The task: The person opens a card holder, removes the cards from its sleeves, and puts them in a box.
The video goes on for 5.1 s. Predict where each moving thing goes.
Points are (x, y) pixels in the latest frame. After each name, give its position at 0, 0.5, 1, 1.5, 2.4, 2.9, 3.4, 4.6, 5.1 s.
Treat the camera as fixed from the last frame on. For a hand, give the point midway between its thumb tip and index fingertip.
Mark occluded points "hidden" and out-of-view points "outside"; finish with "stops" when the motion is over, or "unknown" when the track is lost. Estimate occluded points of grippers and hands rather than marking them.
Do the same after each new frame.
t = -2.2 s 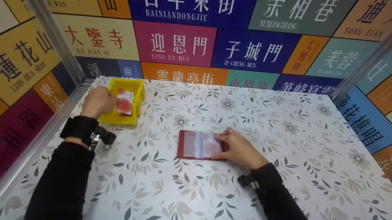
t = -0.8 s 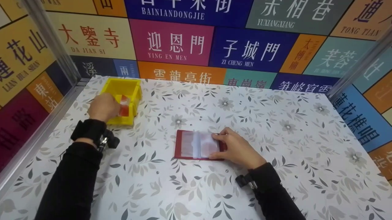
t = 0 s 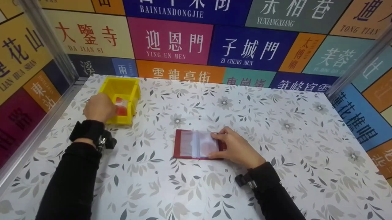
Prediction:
left hand: (119, 107) (119, 105) (121, 103) (149, 108) (200, 143) (202, 145) (204, 147) (207, 146) (201, 143)

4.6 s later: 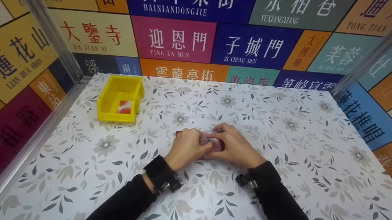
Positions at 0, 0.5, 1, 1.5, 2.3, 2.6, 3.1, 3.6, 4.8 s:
left hand: (210, 144) (204, 141) (195, 138) (190, 138) (186, 142) (186, 141) (189, 142) (200, 142) (205, 141)
right hand: (209, 143) (215, 142) stops

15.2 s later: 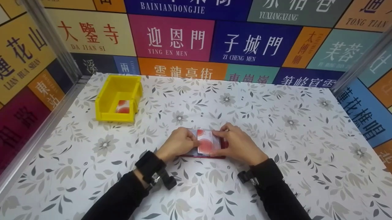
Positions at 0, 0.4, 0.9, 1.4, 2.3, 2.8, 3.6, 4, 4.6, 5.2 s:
red and white card: (206, 142) (205, 142) (205, 142) (205, 141) (204, 142) (204, 142) (203, 141) (202, 141) (197, 140) (187, 138)
left hand: (203, 143) (202, 143) (201, 143) (202, 143) (200, 143) (200, 143) (199, 143) (199, 142) (193, 141) (183, 139)

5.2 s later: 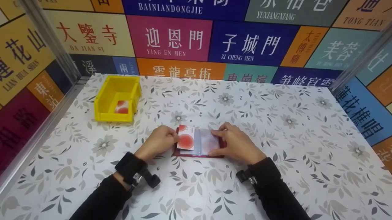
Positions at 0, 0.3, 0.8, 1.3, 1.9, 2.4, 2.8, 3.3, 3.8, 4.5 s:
red and white card: (186, 137) (180, 135) (171, 132) (163, 128) (155, 122) (149, 118) (146, 114) (137, 106) (128, 102) (120, 100)
left hand: (182, 139) (176, 136) (167, 132) (160, 128) (151, 123) (146, 119) (141, 116) (134, 108) (125, 103) (115, 101)

